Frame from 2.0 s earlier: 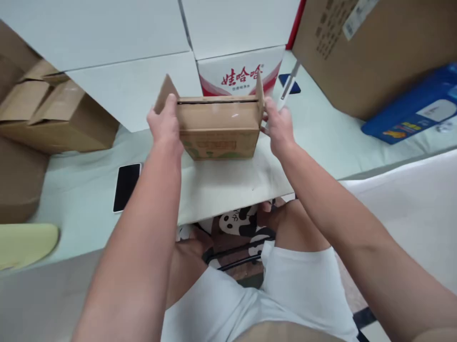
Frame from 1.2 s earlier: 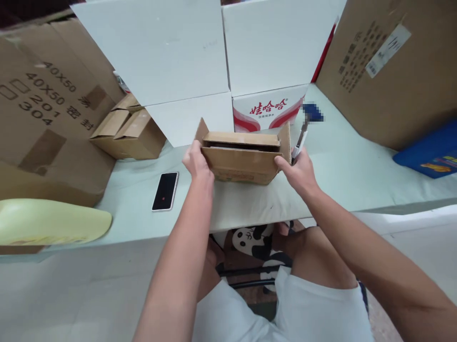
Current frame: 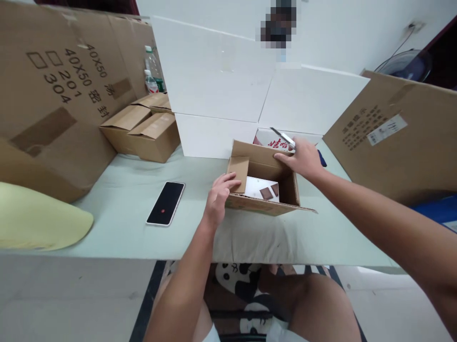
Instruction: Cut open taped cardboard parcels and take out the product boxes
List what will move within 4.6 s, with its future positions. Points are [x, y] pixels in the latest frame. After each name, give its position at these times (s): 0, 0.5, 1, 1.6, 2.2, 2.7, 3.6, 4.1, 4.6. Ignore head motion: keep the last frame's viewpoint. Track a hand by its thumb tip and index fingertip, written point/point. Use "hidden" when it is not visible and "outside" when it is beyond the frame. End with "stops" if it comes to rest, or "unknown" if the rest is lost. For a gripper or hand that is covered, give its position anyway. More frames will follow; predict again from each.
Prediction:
brown cardboard parcel with green print: [266, 183] [265, 184] [270, 186] [258, 183] [265, 187] [267, 193] [273, 198] [278, 208] [279, 212]
white utility knife: [285, 139] [283, 156] [322, 157] [298, 186] [316, 164] [310, 175] hidden hidden hidden
left hand: [228, 187]/[242, 184] [233, 182]/[241, 185] [236, 187]/[238, 191] [235, 177]/[225, 171] [235, 182]/[226, 164] [239, 186]/[240, 179] [236, 182]/[234, 188] [254, 197]/[246, 186] [257, 210]/[259, 211]
right hand: [274, 156]/[287, 152] [276, 157]/[285, 157] [294, 169]/[313, 168] [302, 187]/[302, 188] [305, 170]/[304, 173] [290, 186]/[300, 184] [302, 217]/[302, 210] [311, 207]/[309, 206] [295, 227]/[284, 215]

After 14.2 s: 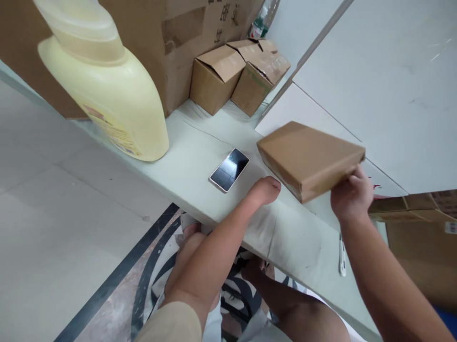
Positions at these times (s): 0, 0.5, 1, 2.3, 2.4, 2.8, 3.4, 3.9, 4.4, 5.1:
white utility knife: [343, 256] hidden hidden [421, 278] outside [394, 251] [376, 252] [385, 252] [394, 261] [339, 251]
plain narrow taped cardboard parcel: hidden [326, 204] [340, 209] [338, 219] [340, 221] [343, 221] [338, 224] stops
left hand: [271, 194]/[274, 195] [277, 191]/[280, 191] [311, 183]/[302, 167] [315, 200]/[310, 184] [318, 202]/[312, 185] [323, 209]/[314, 189] [313, 208]/[313, 191] [317, 208]/[313, 189] [315, 209]/[314, 191] [316, 200]/[302, 195]

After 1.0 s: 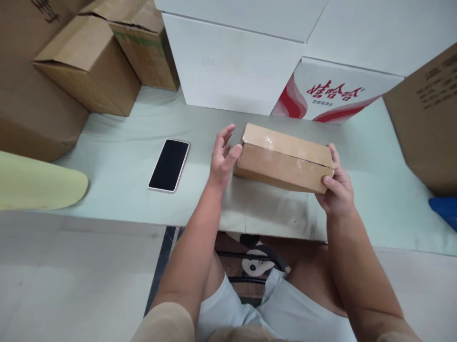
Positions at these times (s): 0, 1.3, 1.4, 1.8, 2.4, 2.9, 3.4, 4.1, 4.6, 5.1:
white utility knife: hidden [403, 201] outside [352, 188] [334, 197] [344, 194] [356, 201] [329, 193] hidden hidden
plain narrow taped cardboard parcel: [284, 160] [286, 173] [288, 174] [289, 174] [286, 179] [285, 177] [286, 179] [292, 177] [301, 191] [310, 192]
left hand: [241, 145]/[234, 128] [254, 162]/[249, 143] [257, 164]/[252, 144] [264, 170]/[257, 147] [259, 172]/[257, 150] [262, 170]/[257, 148] [264, 170]/[260, 149] [259, 161]/[247, 161] [258, 162]/[261, 171] [256, 165]/[254, 166]

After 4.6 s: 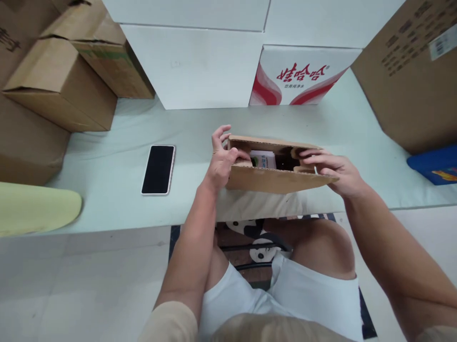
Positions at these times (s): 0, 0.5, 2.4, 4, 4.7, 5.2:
plain narrow taped cardboard parcel: [275, 169] [279, 168] [274, 173] [247, 133] [286, 129] [286, 129]
pink product box: [263, 160] [263, 160] hidden [415, 59] [276, 182] [337, 118]
left hand: [234, 151]/[242, 160] [229, 153]/[234, 156] [224, 164]/[228, 154] [240, 153]/[208, 129] [259, 160]/[268, 167] unknown
right hand: [313, 170]/[298, 166] [322, 156]/[320, 165] unknown

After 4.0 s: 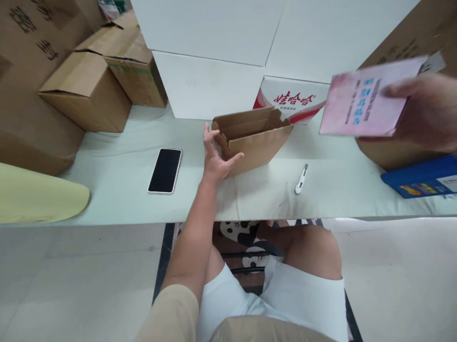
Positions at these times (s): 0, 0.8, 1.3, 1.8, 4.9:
plain narrow taped cardboard parcel: [251, 141] [282, 139] [282, 139] [282, 139] [341, 101]
pink product box: [368, 100] [272, 185] [320, 135] [293, 74] hidden
left hand: [243, 157]/[218, 136] [258, 164]/[265, 172] unknown
right hand: [370, 96]/[348, 94] [291, 192]/[289, 181] [331, 144]/[320, 138] [303, 68]/[291, 79] [358, 101]/[349, 108]

